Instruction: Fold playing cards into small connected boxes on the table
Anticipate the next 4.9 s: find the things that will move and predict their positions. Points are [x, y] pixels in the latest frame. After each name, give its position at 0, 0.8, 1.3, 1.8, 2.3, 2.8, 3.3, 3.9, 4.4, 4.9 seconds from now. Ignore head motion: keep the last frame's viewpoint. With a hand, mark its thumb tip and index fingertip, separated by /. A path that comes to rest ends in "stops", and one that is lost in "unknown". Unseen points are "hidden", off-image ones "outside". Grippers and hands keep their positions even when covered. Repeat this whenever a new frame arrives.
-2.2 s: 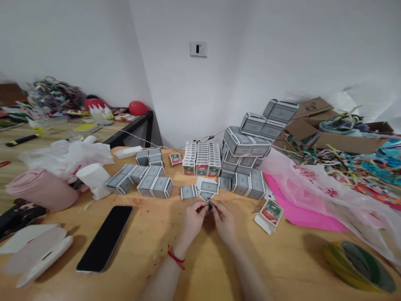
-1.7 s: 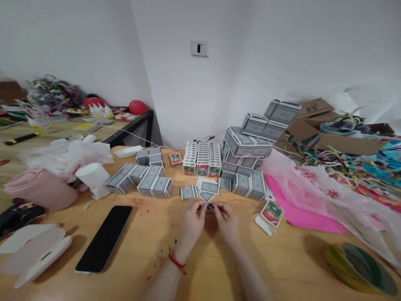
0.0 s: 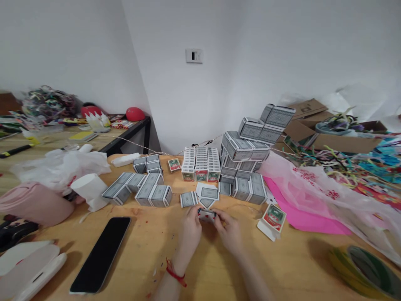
left hand: [194, 218]/[203, 208] [194, 216]/[202, 212] [198, 213]/[203, 213] [195, 214]/[201, 211] [204, 215]/[211, 212] [210, 218]/[209, 208] [206, 215]/[208, 205] [204, 214]/[206, 211] stops
right hand: [215, 215]/[210, 212] [215, 217]/[210, 214] [216, 212]/[214, 215] [215, 215]/[211, 216] [217, 213]/[211, 210] [217, 212]/[218, 214] [213, 214]/[213, 217] [212, 215]/[212, 213] [213, 216]/[210, 217] [213, 220]/[206, 216]

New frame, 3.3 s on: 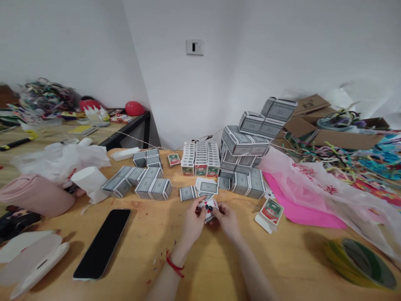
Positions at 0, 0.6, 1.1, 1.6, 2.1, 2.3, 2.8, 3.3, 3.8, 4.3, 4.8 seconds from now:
left hand: [205, 208]/[206, 199] [203, 207]/[205, 204] [203, 207]/[206, 206] [202, 207]/[204, 206] [202, 206]/[204, 207] [203, 207]/[205, 208] [198, 206]/[204, 205] [194, 207]/[202, 205] [202, 207]/[207, 201] [197, 203]/[200, 200] [202, 203]/[203, 201]

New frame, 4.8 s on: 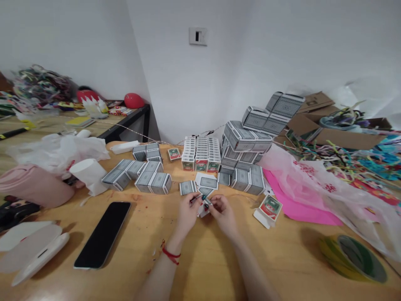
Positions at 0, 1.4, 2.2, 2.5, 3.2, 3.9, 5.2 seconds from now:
folded playing cards: [204, 205] [204, 205] [207, 206] [210, 210] [212, 207] [221, 201] [211, 204]
left hand: [202, 198]/[203, 195] [196, 199]/[203, 194] [200, 198]/[204, 195] [203, 201]/[207, 198] [204, 201]/[207, 197] [214, 213]/[215, 207] [208, 213]/[210, 212]
right hand: [209, 205]/[209, 203] [212, 205]/[207, 201] [210, 202]/[206, 206] [210, 200]/[205, 202] [213, 197]/[208, 199] [223, 194]/[218, 196] [211, 203]/[217, 209]

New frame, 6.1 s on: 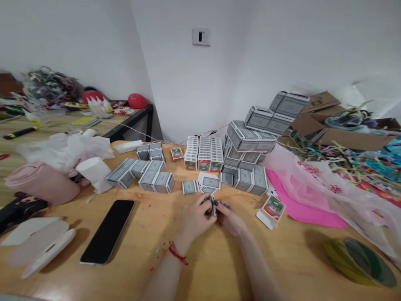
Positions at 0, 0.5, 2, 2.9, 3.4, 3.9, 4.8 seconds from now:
left hand: [210, 214]/[211, 215] [210, 215]/[211, 218] [216, 214]/[208, 207] [208, 211]/[208, 203] [207, 212]/[211, 205] [207, 212]/[212, 201] [207, 209]/[214, 191]
right hand: [215, 205]/[215, 207] [215, 204]/[216, 209] [218, 205]/[218, 190] [218, 199]/[212, 200] [215, 201]/[211, 208] [216, 201]/[212, 209] [216, 197]/[213, 206]

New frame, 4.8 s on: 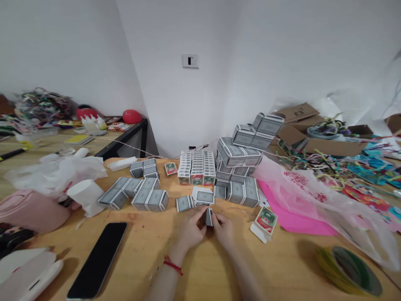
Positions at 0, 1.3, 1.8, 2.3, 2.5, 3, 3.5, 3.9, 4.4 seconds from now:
folded playing cards: [209, 217] [208, 213] [206, 218] [207, 222] [207, 223] [205, 223] [203, 224] [205, 226] [207, 221]
left hand: [202, 226]/[208, 207] [206, 222]/[204, 204] [205, 215]/[206, 220] [208, 216]/[205, 226] [206, 214]/[203, 224] [200, 215]/[203, 220] [201, 211]/[202, 218] [202, 209]/[201, 221] [203, 212]/[203, 219]

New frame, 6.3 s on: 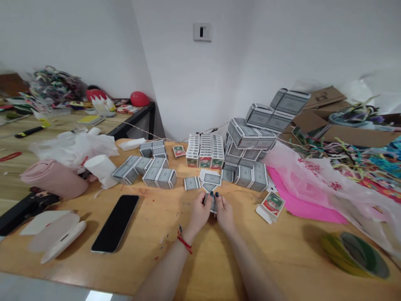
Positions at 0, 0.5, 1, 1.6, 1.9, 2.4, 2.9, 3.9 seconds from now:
folded playing cards: [212, 203] [212, 200] [215, 201] [214, 198] [194, 182] [189, 183] [186, 181] [186, 181]
flat red-suit playing card: [212, 178] [212, 178] [212, 178] [212, 178] [212, 178] [212, 178] [210, 177] [198, 179]
left hand: [211, 196]/[210, 204] [209, 195]/[212, 192] [210, 196]/[213, 198] [210, 197]/[209, 203] [192, 187]/[193, 193] [194, 190]/[195, 184] [200, 193]/[206, 191] [194, 185]/[197, 182]
right hand: [218, 194]/[215, 206] [218, 194]/[212, 202] [220, 193]/[214, 201] [222, 193]/[217, 192] [221, 193]/[216, 193] [221, 194]/[218, 190] [216, 185]/[211, 182] [216, 182]/[212, 173]

